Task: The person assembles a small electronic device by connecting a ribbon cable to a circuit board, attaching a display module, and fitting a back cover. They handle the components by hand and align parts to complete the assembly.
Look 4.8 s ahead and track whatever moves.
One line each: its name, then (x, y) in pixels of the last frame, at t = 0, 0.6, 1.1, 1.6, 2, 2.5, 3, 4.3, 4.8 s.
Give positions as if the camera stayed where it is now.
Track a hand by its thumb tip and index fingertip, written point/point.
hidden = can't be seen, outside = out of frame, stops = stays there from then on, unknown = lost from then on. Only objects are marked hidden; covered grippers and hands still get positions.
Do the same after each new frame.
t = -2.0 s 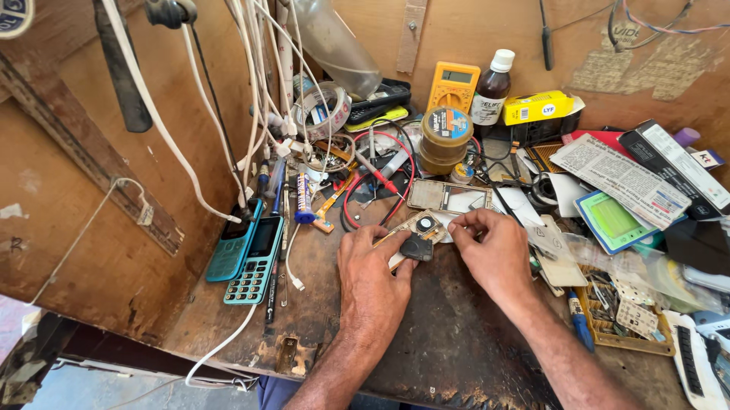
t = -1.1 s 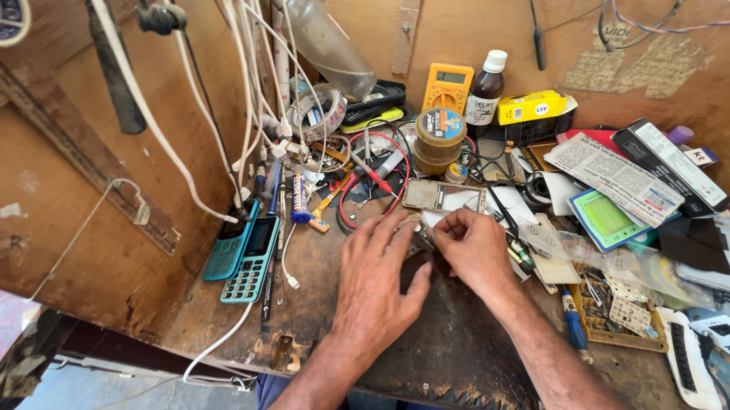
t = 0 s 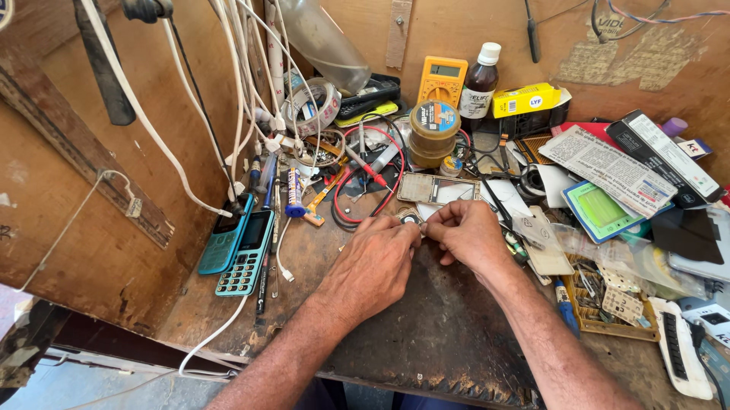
left hand: (409, 251)/(412, 243) (408, 252)/(410, 243) (404, 254)/(414, 239) (411, 252)/(413, 243) (408, 254)/(413, 243) (406, 256)/(413, 244) (410, 254)/(414, 240) (411, 266)/(411, 248) (411, 265)/(410, 250)
right hand: (428, 228)/(431, 229) (429, 228)/(432, 228) (429, 228)/(431, 227) (430, 227)/(432, 228) (430, 228)/(432, 231) (431, 227)/(433, 228) (426, 225)/(430, 228) (435, 245)/(428, 230) (435, 247)/(425, 232)

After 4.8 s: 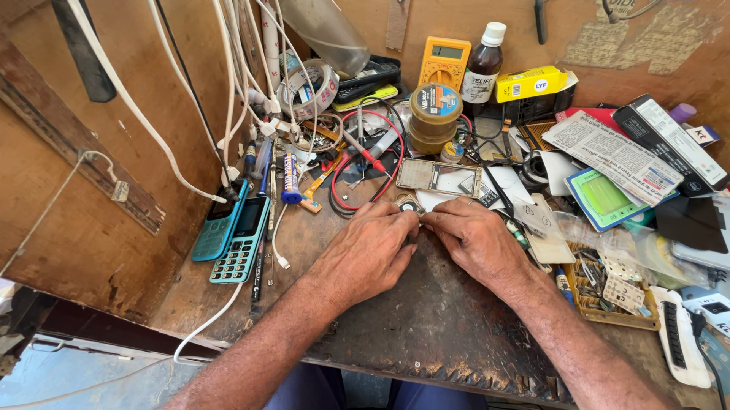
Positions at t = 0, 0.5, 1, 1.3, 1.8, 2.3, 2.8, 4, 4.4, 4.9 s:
phone chassis with circuit board: (408, 208) (407, 206) (407, 208) (407, 209) (407, 209) (407, 213) (399, 221) (399, 232) stops
small display module with white back: hidden hidden hidden hidden hidden hidden (378, 239) (383, 268) (386, 266) (390, 266)
left hand: (409, 251)/(409, 236) (410, 248)/(409, 233) (407, 247)/(407, 235) (407, 248)/(407, 235) (408, 246)/(409, 231) (409, 253)/(413, 215) (394, 248)/(381, 197) (400, 218)/(390, 215) (394, 213)/(386, 209) (393, 213)/(386, 213)
right hand: (434, 233)/(424, 218) (436, 232)/(427, 218) (435, 230)/(427, 209) (432, 237)/(424, 211) (421, 232)/(416, 200) (430, 222)/(424, 198) (418, 223)/(424, 195) (398, 201)/(405, 205) (403, 204)/(406, 206) (400, 207)/(413, 212)

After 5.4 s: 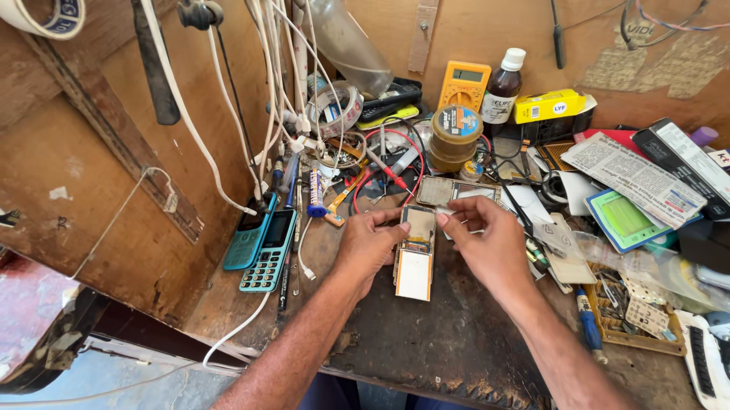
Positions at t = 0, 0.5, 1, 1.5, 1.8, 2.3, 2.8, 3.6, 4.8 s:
phone chassis with circuit board: (415, 246) (413, 242) (409, 249) (414, 244) (428, 233) (422, 226) (417, 229) (424, 242) (445, 263)
small display module with white back: (414, 274) (414, 273) (412, 230) (414, 225) (431, 212) (422, 206) (415, 207) (419, 220) (444, 235)
left hand: (407, 225)/(408, 215) (403, 224)/(408, 216) (400, 222)/(408, 214) (398, 222)/(407, 214) (422, 246)/(425, 243) (418, 244)/(421, 240) (418, 243)/(421, 242) (421, 258)/(414, 250) (399, 224)/(400, 210)
right hand: (440, 218)/(449, 210) (416, 305)/(417, 264) (419, 223)/(424, 196) (424, 223)/(427, 226) (442, 209)/(442, 216) (424, 246)/(427, 249) (428, 245)/(427, 248) (435, 262)/(435, 260) (466, 225)/(473, 176)

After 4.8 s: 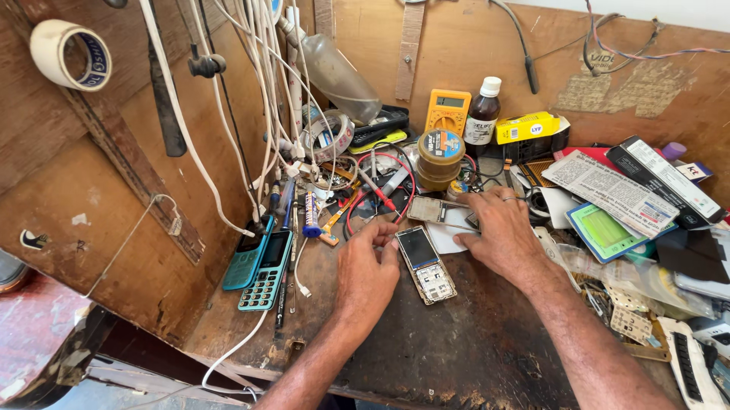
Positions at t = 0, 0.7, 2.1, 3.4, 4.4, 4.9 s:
gold phone cover with keypad: (444, 213) (463, 216) (412, 233) (429, 260) (425, 263) (423, 262)
left hand: (392, 243)/(393, 230) (429, 231)/(436, 209) (375, 197)/(364, 191) (400, 260)/(396, 244) (390, 257)/(394, 213) (392, 254)/(399, 224)
right hand: (457, 242)/(461, 196) (467, 241)/(483, 194) (434, 246)/(432, 251) (451, 267)/(452, 270) (423, 278)/(450, 262) (419, 286)/(445, 253)

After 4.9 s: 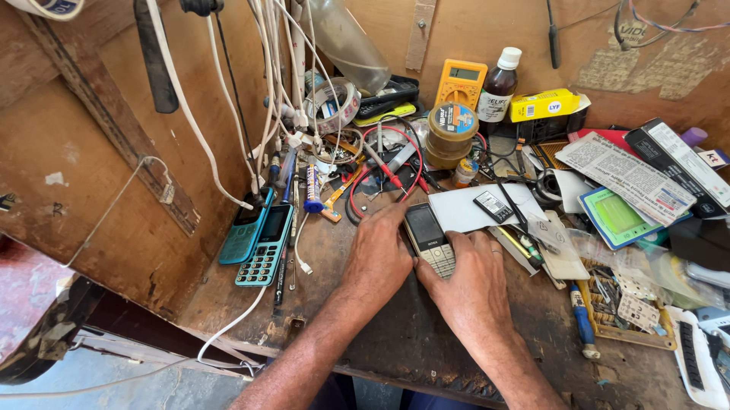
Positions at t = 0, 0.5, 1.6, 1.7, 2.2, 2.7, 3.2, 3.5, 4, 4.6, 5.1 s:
phone chassis with circuit board: (429, 245) (435, 242) (447, 245) (447, 243) (442, 245) (441, 240) (429, 234) (424, 232) (423, 233) (433, 237) (440, 228)
gold phone cover with keypad: (430, 241) (436, 238) (447, 236) (447, 237) (441, 240) (441, 235) (430, 226) (426, 225) (427, 227) (436, 233) (444, 224)
left hand: (397, 233)/(405, 201) (396, 243)/(410, 207) (422, 237)/(424, 219) (420, 236)/(421, 220) (419, 243)/(422, 228) (421, 238)/(424, 223) (420, 233)/(421, 214) (420, 233)/(421, 213) (420, 233)/(421, 217) (425, 240)/(424, 225) (422, 227)/(407, 192)
right hand: (423, 266)/(451, 234) (426, 260)/(452, 242) (447, 247)/(453, 230) (445, 249)/(450, 231) (431, 253)/(438, 235) (433, 245)/(439, 233) (437, 237)/(437, 225) (434, 235)/(434, 221) (432, 238)/(433, 226) (437, 240)/(440, 227) (439, 231)/(445, 215)

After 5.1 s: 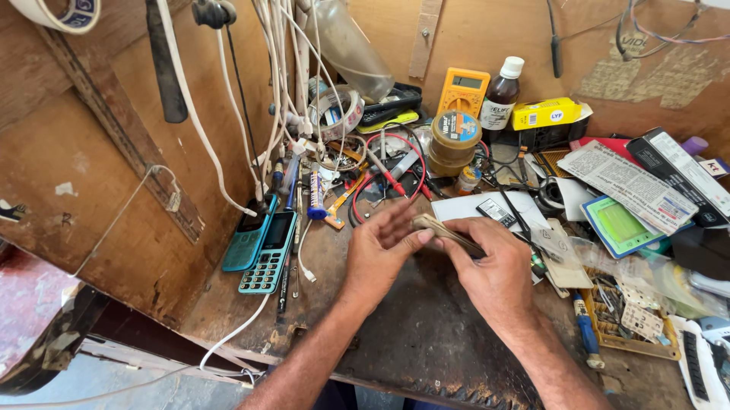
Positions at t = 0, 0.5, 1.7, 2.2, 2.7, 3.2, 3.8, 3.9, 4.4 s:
phone chassis with circuit board: (445, 238) (434, 237) (423, 229) (421, 229) (430, 241) (431, 244) (452, 250) (451, 249) (445, 246)
gold phone cover with keypad: (447, 232) (435, 232) (423, 223) (422, 224) (430, 235) (432, 239) (453, 244) (451, 243) (445, 233)
left hand: (425, 235)/(410, 199) (425, 230)/(417, 204) (426, 233)/(418, 206) (424, 231)/(416, 213) (424, 240)/(423, 219) (420, 242)/(424, 230) (421, 240)/(425, 226) (431, 247)/(436, 228) (423, 239)/(424, 225)
right hand: (442, 240)/(449, 224) (446, 238)/(442, 226) (434, 238)/(437, 230) (433, 243)/(426, 226) (445, 248)/(437, 229) (443, 252)/(440, 234) (466, 260)/(468, 240) (466, 261)/(466, 242) (463, 257)/(458, 232)

